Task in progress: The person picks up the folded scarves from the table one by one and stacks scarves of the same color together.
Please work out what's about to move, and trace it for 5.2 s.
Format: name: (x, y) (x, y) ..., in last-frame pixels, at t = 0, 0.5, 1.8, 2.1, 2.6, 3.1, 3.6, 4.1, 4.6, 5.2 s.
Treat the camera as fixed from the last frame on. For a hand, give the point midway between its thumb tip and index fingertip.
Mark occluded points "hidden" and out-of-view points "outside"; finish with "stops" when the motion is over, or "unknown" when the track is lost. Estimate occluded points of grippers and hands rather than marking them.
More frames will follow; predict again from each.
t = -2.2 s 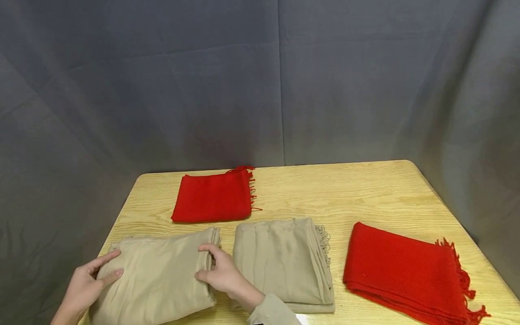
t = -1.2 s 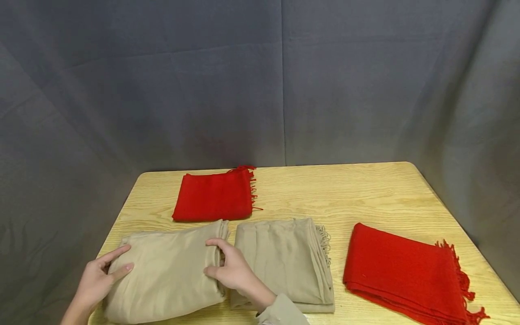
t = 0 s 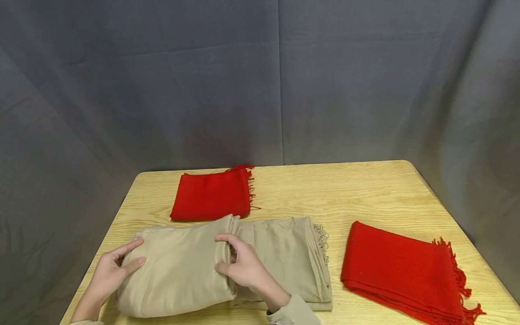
folded beige scarf: (177, 267) (181, 265) (197, 256) (203, 255) (211, 252) (217, 249) (224, 247) (229, 246) (238, 246) (249, 247)
left hand: (152, 242) (156, 241) (167, 235) (171, 234) (177, 233) (182, 230) (187, 228) (190, 228) (198, 226) (208, 228)
right hand: (218, 247) (222, 247) (236, 238) (241, 235) (249, 232) (257, 228) (263, 226) (269, 225) (278, 226) (287, 227)

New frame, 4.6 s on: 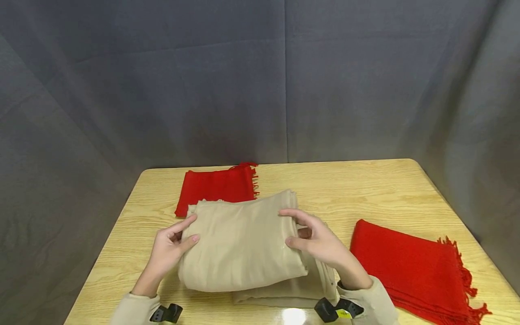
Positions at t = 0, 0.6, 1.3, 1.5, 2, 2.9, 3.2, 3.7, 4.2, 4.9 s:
folded beige scarf: (243, 243) (254, 244) (267, 245) (271, 246) (279, 250) (281, 258) stops
left hand: (203, 223) (212, 225) (225, 224) (229, 224) (237, 228) (239, 235) (239, 236) (240, 239) (236, 239) (243, 244)
right hand: (282, 223) (292, 225) (306, 225) (311, 227) (319, 232) (321, 245) (322, 247) stops

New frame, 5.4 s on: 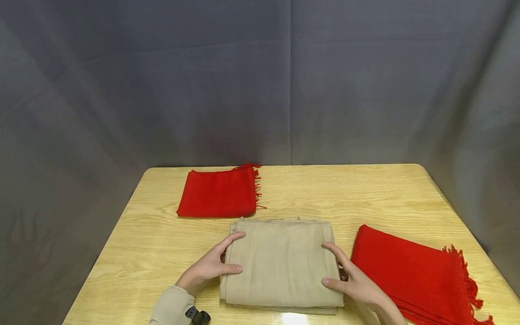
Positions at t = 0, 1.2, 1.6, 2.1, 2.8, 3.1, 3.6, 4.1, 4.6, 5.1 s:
folded beige scarf: (281, 263) (281, 262) (281, 262) (282, 261) (285, 261) (286, 259) (290, 255) (292, 251) (294, 247) (296, 242)
folded beige scarf with fringe: (284, 310) (284, 310) (284, 310) (283, 308) (286, 308) (288, 307) (291, 304) (292, 299) (294, 295) (296, 289)
left hand: (247, 245) (257, 242) (256, 242) (256, 242) (258, 241) (259, 240) (262, 237) (263, 233) (265, 228) (266, 223)
right hand: (321, 255) (309, 252) (309, 253) (310, 251) (313, 250) (315, 249) (318, 246) (320, 242) (323, 237) (325, 231)

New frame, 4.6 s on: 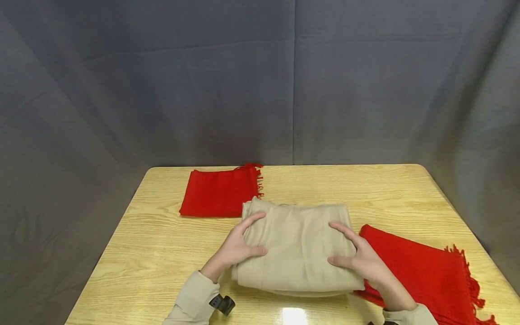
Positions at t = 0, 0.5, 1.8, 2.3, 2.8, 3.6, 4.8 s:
folded beige scarf: (297, 246) (300, 242) (303, 225) (304, 218) (306, 211) (310, 201) (314, 183)
folded beige scarf with fringe: (298, 293) (300, 288) (304, 270) (304, 263) (306, 254) (309, 243) (314, 222)
left hand: (268, 227) (269, 222) (273, 207) (274, 202) unknown
right hand: (326, 236) (328, 231) (331, 215) (332, 209) (333, 202) (335, 192) (339, 174)

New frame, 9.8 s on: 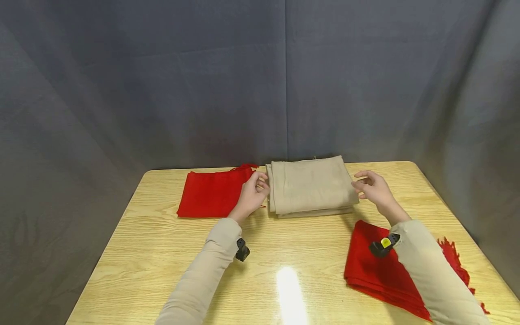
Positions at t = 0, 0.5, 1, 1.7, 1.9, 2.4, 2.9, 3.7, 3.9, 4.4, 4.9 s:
left hand: (268, 182) (268, 184) (268, 191) (260, 198) (257, 199) (246, 198) (234, 194) (218, 187) (213, 185) (200, 180) (187, 179)
right hand: (350, 178) (353, 181) (351, 192) (343, 205) (340, 202) (324, 200) (306, 197) (285, 193) (280, 191) (270, 186) (265, 178)

